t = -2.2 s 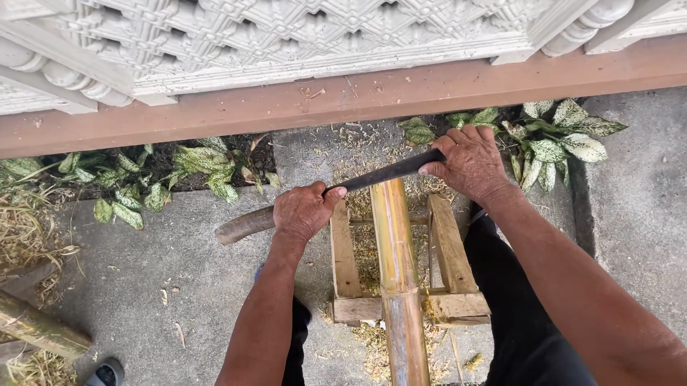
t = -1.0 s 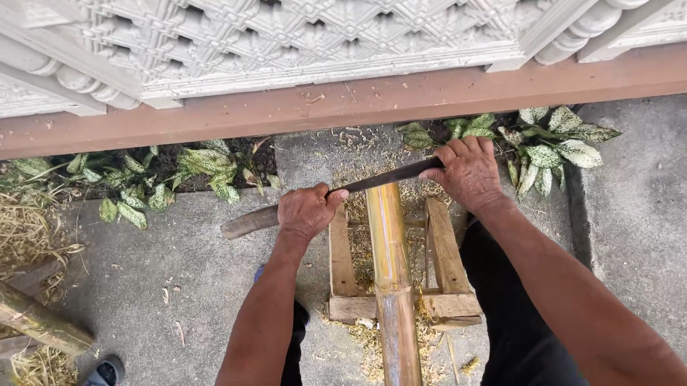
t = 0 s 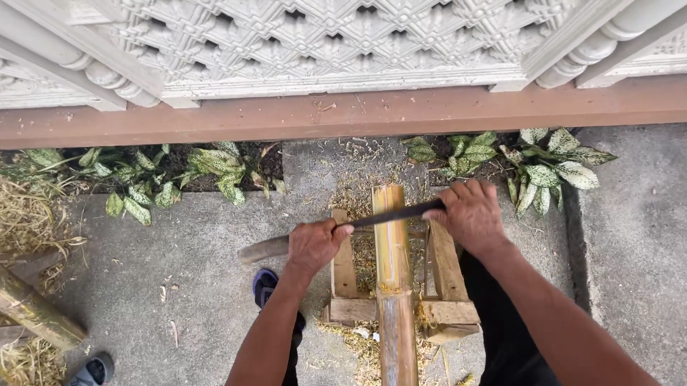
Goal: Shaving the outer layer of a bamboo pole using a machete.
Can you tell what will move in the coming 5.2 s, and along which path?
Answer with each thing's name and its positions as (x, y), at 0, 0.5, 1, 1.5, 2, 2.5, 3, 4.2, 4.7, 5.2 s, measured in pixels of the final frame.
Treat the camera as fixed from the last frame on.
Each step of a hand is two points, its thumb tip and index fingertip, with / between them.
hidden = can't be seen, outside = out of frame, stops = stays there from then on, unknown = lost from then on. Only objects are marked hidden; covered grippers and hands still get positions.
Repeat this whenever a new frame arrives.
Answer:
machete with wooden handle: (352, 224) (350, 194) (349, 282) (349, 201) (343, 278) (342, 223) (339, 250) (343, 207) (341, 263) (341, 251)
left hand: (352, 229)/(333, 243) (354, 198)/(336, 207) (352, 286)/(333, 293) (352, 204)/(331, 212) (339, 277)/(322, 290) (338, 231)/(322, 242) (339, 253)/(321, 268) (344, 212)/(323, 222) (340, 262)/(318, 275) (340, 257)/(318, 270)
right hand: (425, 218)/(446, 203) (425, 184)/(444, 166) (427, 283)/(444, 263) (422, 190)/(438, 170) (414, 266)/(426, 245) (408, 210)/(419, 191) (411, 240)/(427, 223) (414, 194)/(432, 179) (415, 252)/(431, 230) (413, 250)/(430, 232)

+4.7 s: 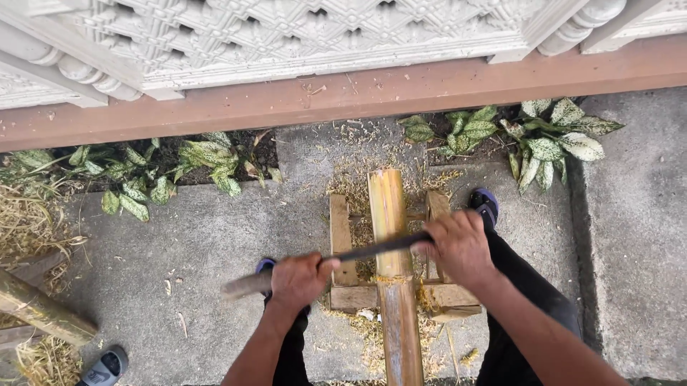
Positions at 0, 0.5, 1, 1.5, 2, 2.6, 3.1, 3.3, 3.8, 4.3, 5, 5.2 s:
machete with wooden handle: (337, 258) (337, 246) (337, 259) (356, 262) (354, 276) (345, 245) (343, 239) (339, 234) (341, 262) (341, 269) (333, 275) (329, 268)
left hand: (337, 257)/(316, 271) (337, 252)/(315, 265) (337, 257)/(317, 264) (350, 264)/(331, 271) (342, 276)/(328, 282) (344, 250)/(325, 260) (341, 239)/(323, 249) (339, 234)/(321, 247) (338, 261)/(321, 271) (345, 266)/(326, 273) (332, 277)/(313, 285) (331, 272)/(308, 280)
right hand: (412, 244)/(428, 220) (410, 242)/(427, 222) (414, 251)/(430, 231) (563, 259)/(584, 243) (503, 279)/(525, 255) (421, 227)/(433, 205) (416, 220)/(431, 200) (412, 215)/(427, 196) (420, 253)/(437, 233) (427, 254)/(444, 233) (410, 267)/(424, 247) (411, 259)/(420, 236)

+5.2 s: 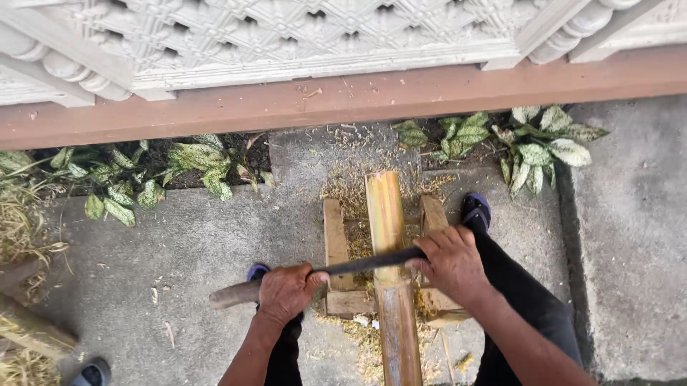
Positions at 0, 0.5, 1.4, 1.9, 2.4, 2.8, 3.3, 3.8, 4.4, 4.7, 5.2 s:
machete with wooden handle: (326, 271) (322, 280) (335, 189) (336, 238) (338, 285) (330, 188) (331, 251) (324, 254) (305, 233) (314, 266) (314, 248)
left hand: (328, 275)/(305, 284) (320, 286)/(301, 293) (347, 189)/(322, 205) (348, 237)/(326, 254) (352, 285)/(331, 295) (338, 191)/(313, 206) (341, 252)/(317, 268) (332, 255)/(305, 269) (310, 233)/(288, 248) (320, 267)/(296, 282) (320, 252)/(303, 264)
right hand: (408, 262)/(417, 239) (400, 263)/(408, 244) (405, 168)/(420, 140) (406, 210)/(422, 185) (414, 263)/(429, 236) (401, 175)/(421, 156) (405, 225)/(423, 203) (401, 230)/(414, 207) (385, 207)/(397, 181) (397, 238)/(409, 212) (394, 221)/(405, 196)

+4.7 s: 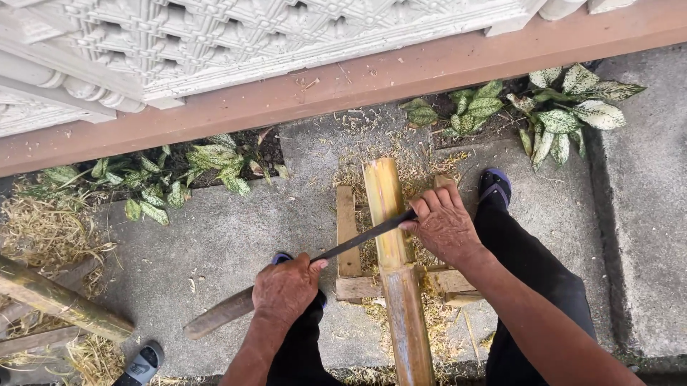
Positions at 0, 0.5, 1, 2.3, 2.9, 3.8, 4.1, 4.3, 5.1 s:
machete with wooden handle: (318, 259) (317, 241) (311, 233) (326, 276) (324, 275) (306, 224) (311, 262) (300, 216) (313, 260)
left hand: (323, 260)/(303, 275) (323, 245)/(309, 258) (313, 230)/(296, 242) (327, 278)/(310, 290) (331, 282)/(313, 287) (310, 230)/(296, 241) (313, 263)/(300, 271) (304, 222)/(289, 232) (314, 268)/(300, 273)
right hand: (402, 226)/(414, 198) (397, 210)/(409, 182) (392, 189)/(406, 166) (405, 236)/(419, 209) (409, 246)/(423, 222) (387, 192)/(406, 170) (398, 233)/(412, 208) (381, 181)/(399, 157) (397, 238)/(412, 212)

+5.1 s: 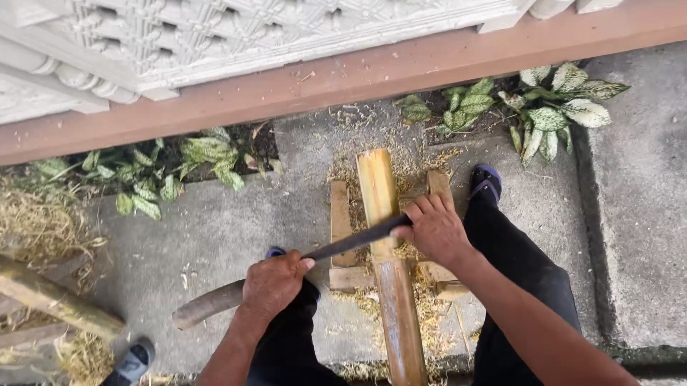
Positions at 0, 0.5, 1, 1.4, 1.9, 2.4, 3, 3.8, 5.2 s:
machete with wooden handle: (309, 258) (315, 272) (320, 250) (327, 286) (337, 271) (326, 274) (329, 272) (328, 268) (332, 250)
left hand: (310, 266)/(296, 272) (322, 278)/(305, 283) (325, 263)/(310, 272) (329, 281)/(316, 285) (337, 273)/(323, 278) (330, 272)/(311, 280) (330, 269)/(314, 276) (330, 266)/(313, 275) (333, 254)/(324, 262)
right hand: (393, 237)/(407, 213) (401, 247)/(412, 219) (449, 229)/(471, 196) (520, 254)/(543, 230) (442, 251)/(462, 211) (411, 243)/(421, 220) (412, 244)/(425, 223) (411, 243)/(425, 220) (414, 240)/(434, 222)

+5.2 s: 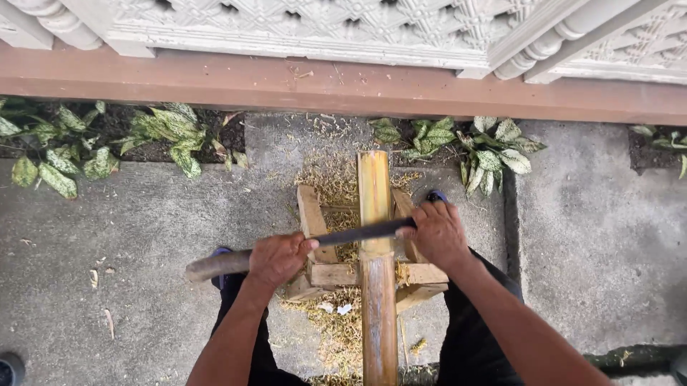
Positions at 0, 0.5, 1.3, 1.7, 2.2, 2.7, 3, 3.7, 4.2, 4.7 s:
machete with wooden handle: (316, 241) (316, 259) (312, 243) (314, 269) (318, 248) (318, 284) (327, 250) (316, 243) (320, 255) (327, 253)
left hand: (318, 244)/(301, 255) (317, 258)/(301, 265) (311, 248)/(290, 259) (311, 268)/(291, 279) (320, 250)/(298, 262) (324, 275)/(304, 281) (337, 250)/(311, 261) (318, 247)/(301, 256) (323, 248)/(308, 257) (330, 258)/(313, 268)
right hand: (401, 236)/(417, 223) (401, 240)/(416, 223) (398, 231)/(403, 209) (397, 255)/(407, 240) (400, 233)/(408, 217) (402, 266)/(409, 247) (403, 236)/(410, 217) (401, 238)/(413, 222) (405, 260)/(426, 245) (408, 247)/(424, 230)

